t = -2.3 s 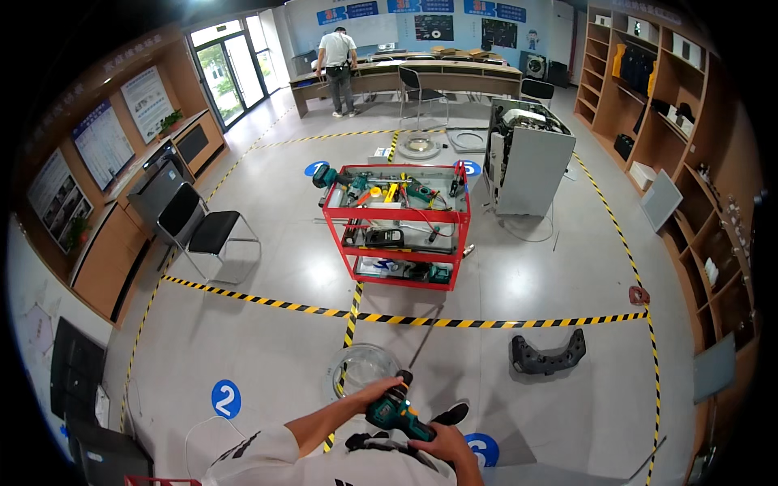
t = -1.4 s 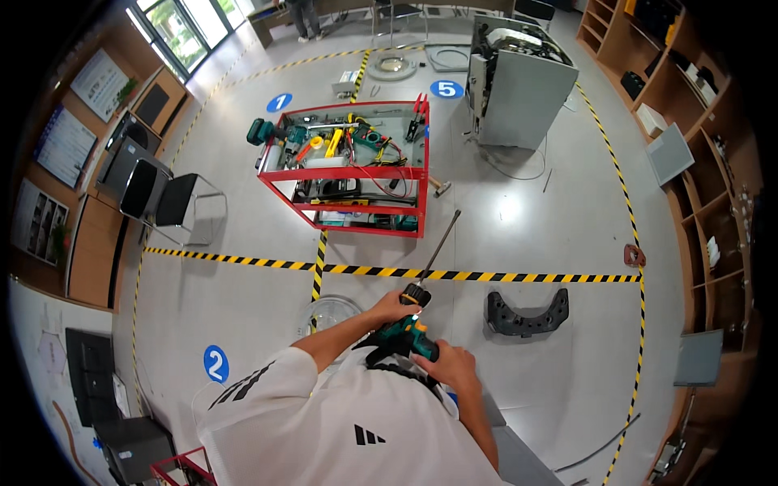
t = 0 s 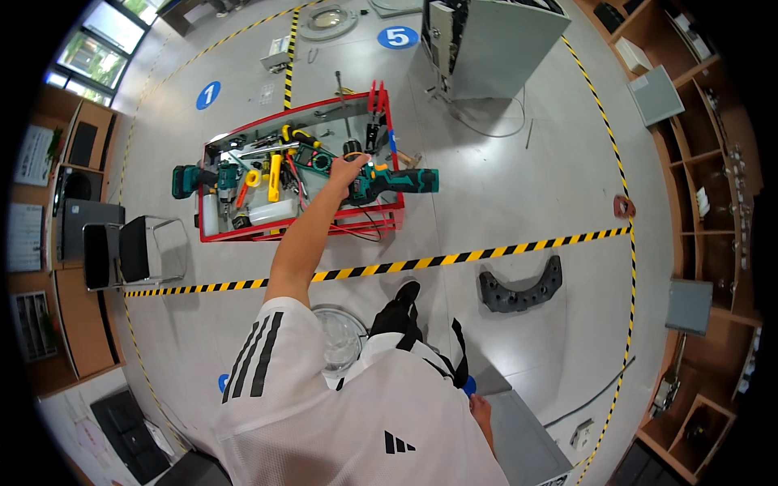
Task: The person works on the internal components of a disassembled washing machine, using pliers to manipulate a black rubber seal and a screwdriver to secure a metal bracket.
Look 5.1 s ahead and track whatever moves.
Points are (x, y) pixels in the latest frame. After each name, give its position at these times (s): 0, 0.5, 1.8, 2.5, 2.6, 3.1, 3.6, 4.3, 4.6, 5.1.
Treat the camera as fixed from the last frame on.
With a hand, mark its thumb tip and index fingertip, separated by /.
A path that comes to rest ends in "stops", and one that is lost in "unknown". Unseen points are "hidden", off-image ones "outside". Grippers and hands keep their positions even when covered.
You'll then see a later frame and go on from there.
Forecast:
teal cordless drill with long bit: (381, 181) (387, 183) (412, 175) (412, 175) (412, 175) hidden hidden hidden hidden hidden
left hand: (369, 156)/(360, 159) (375, 157)/(365, 161) (403, 155)/(397, 136) (433, 395)/(438, 384) (441, 408)/(447, 397) (462, 440)/(467, 434) outside/(460, 483) outside outside outside
right hand: (471, 395)/(471, 394) (468, 400)/(467, 398) (426, 415)/(424, 413) (357, 437)/(354, 432) (355, 439)/(351, 433) (368, 452)/(366, 446) (355, 453)/(353, 447) outside (332, 465)/(333, 460) (369, 468)/(373, 465)

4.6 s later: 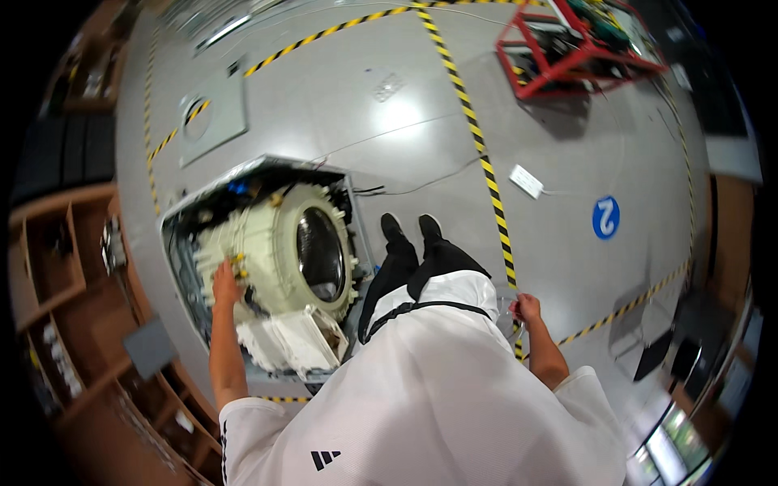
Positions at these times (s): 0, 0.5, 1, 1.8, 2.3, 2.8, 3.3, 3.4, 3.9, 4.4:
yellow-handled pliers: (237, 265) (235, 270) (223, 274) (338, 214) (415, 133) (546, 101) (577, 79) (574, 83) (600, 57) (591, 54)
left hand: (238, 285)/(228, 258) (235, 281)/(232, 248) (226, 282)/(218, 259) (329, 227)/(324, 192) (408, 152)/(413, 118) (548, 107)/(557, 82) (579, 120)/(590, 91) (589, 120)/(597, 89) (519, 122)/(506, 105) (479, 222)/(470, 225)
right hand: (518, 294)/(515, 297) (471, 325)/(465, 330) (464, 331)/(460, 331) (522, 294)/(517, 295) (545, 232)/(539, 233) (560, 96)/(539, 105) (561, 81)/(557, 88) (565, 80)/(559, 86) (595, 53)/(594, 62) (585, 51)/(590, 58)

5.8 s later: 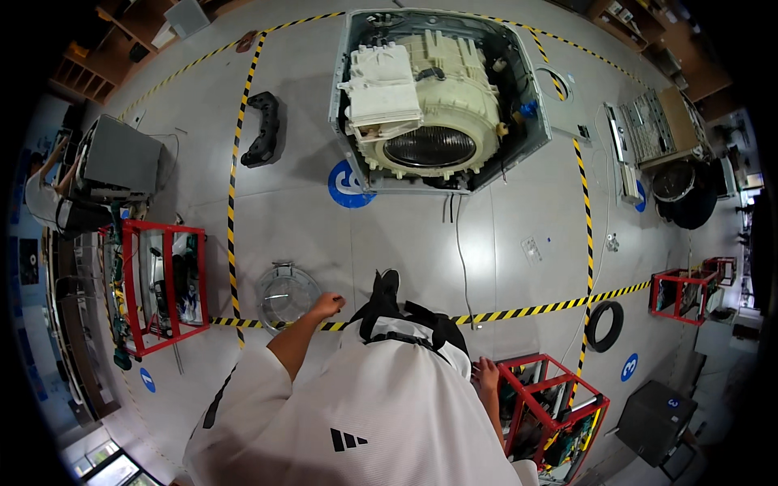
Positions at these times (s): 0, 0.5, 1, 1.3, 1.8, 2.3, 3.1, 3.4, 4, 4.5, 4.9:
white detergent dispenser housing: (383, 91) (383, 91) (383, 91) (383, 91) (381, 83) (376, 61) (352, 47) (352, 43) (358, 44) stops
left hand: (345, 299)/(343, 303) (355, 264)/(356, 266) (394, 167)/(393, 175) (387, 127)/(391, 141) (378, 111)/(388, 120) (348, 62)/(360, 65) (313, 33)/(327, 29) (316, 28)/(332, 26) (319, 31)/(334, 27) (322, 37)/(334, 34) (322, 37)/(337, 34)
right hand: (482, 357)/(480, 357) (475, 329)/(472, 331) (492, 273)/(488, 276) (497, 279)/(494, 283) (485, 254)/(482, 258) (462, 150)/(441, 153) (460, 132)/(441, 126) (461, 131)/(445, 124) (460, 132)/(441, 129) (452, 134)/(431, 133) (452, 137)/(434, 134)

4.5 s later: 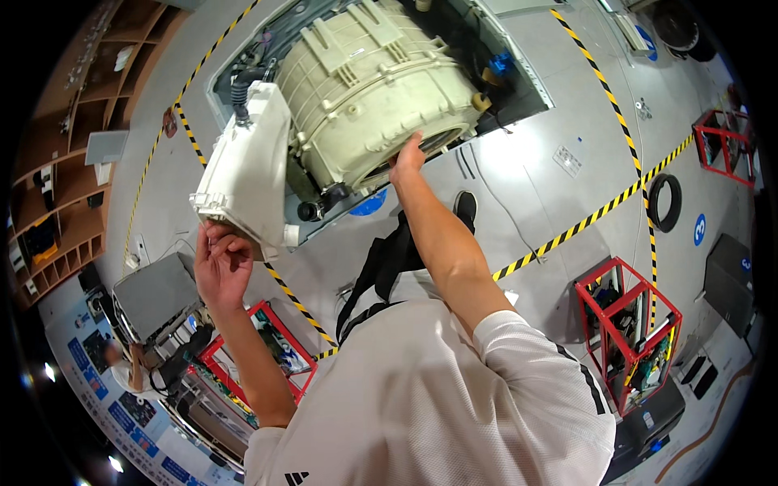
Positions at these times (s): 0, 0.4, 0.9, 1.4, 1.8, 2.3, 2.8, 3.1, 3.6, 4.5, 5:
white detergent dispenser housing: (247, 166) (245, 168) (281, 165) (297, 163) (302, 161) (317, 162) (323, 196) stops
cream washer tub with steel drum: (379, 103) (379, 106) (379, 103) (385, 104) (380, 100) (380, 109) (380, 109) (380, 109) (384, 119) (375, 98) (362, 117)
left hand: (201, 228)/(205, 228) (200, 224)/(206, 221) (258, 234)/(276, 232) (282, 221)/(302, 224) (298, 222)/(320, 222) (354, 217)/(367, 212) (359, 224)/(359, 217) (375, 221)/(362, 217) (378, 186)/(368, 181) (388, 164)/(389, 170) (379, 171)/(382, 175)
right hand: (422, 133)/(399, 140) (424, 137)/(403, 140) (424, 134)/(404, 142) (461, 128)/(441, 133) (445, 123)/(424, 127) (485, 199)/(473, 209) (509, 206)/(506, 211) (478, 165)/(492, 154) (463, 124)/(473, 129) (465, 125)/(471, 125) (459, 130)/(461, 132)

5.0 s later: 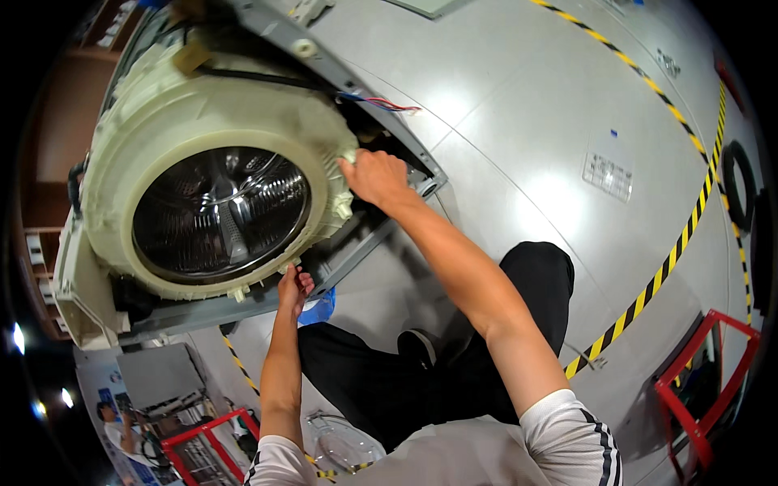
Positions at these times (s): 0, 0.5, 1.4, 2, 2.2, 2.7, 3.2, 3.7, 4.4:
cream washer tub with steel drum: (219, 188) (215, 190) (210, 194) (211, 197) (211, 189) (226, 221) (256, 158) (277, 138) (263, 237)
left hand: (289, 263)/(301, 269) (285, 265)/(292, 270) (288, 260)/(297, 268) (287, 267)/(286, 275) (289, 263)/(288, 272) (295, 256)/(294, 266) (306, 242)/(319, 248) (304, 237)/(326, 238) (295, 250)/(302, 261)
right hand: (342, 162)/(363, 168) (336, 164)/(355, 169) (300, 215)/(309, 230) (291, 332)/(298, 336) (304, 344)/(309, 343) (335, 279)/(348, 289) (351, 185)/(373, 192) (353, 187)/(379, 187) (406, 222)/(419, 221)

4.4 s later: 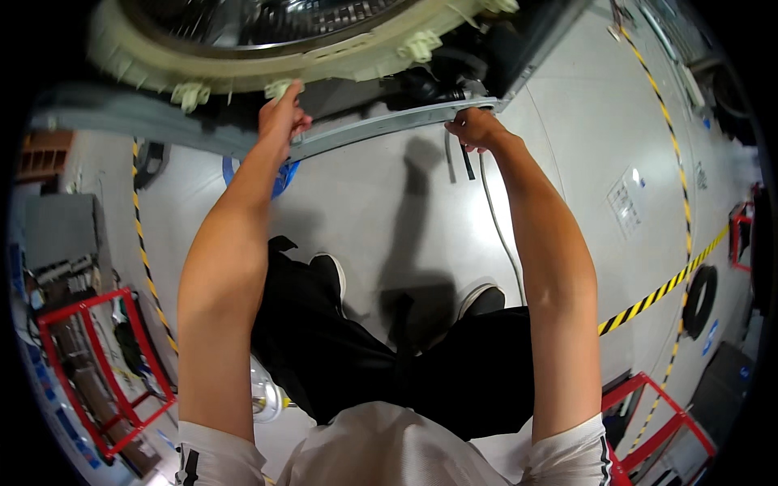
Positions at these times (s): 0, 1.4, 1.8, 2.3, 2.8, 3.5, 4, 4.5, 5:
cream washer tub with steel drum: (286, 30) outside stops
thin black rubber hose: (467, 163) (467, 163) (467, 163) (467, 163) (467, 163) (467, 163) (467, 163) (461, 150) (463, 146)
left hand: (299, 81)/(296, 103) (278, 84)/(273, 117) (264, 135)/(244, 148) (367, 147)/(359, 140) (374, 140)/(375, 125) (408, 134)/(411, 122) (407, 133)/(412, 115) (445, 118)/(435, 104) (434, 125)/(438, 111)
right hand: (448, 125)/(458, 133) (440, 134)/(432, 130) (434, 127)/(423, 119) (489, 135)/(483, 130) (510, 136)/(509, 146) (531, 161)/(531, 166) (485, 163)/(490, 166) (468, 179)/(473, 178) (481, 177)/(478, 175)

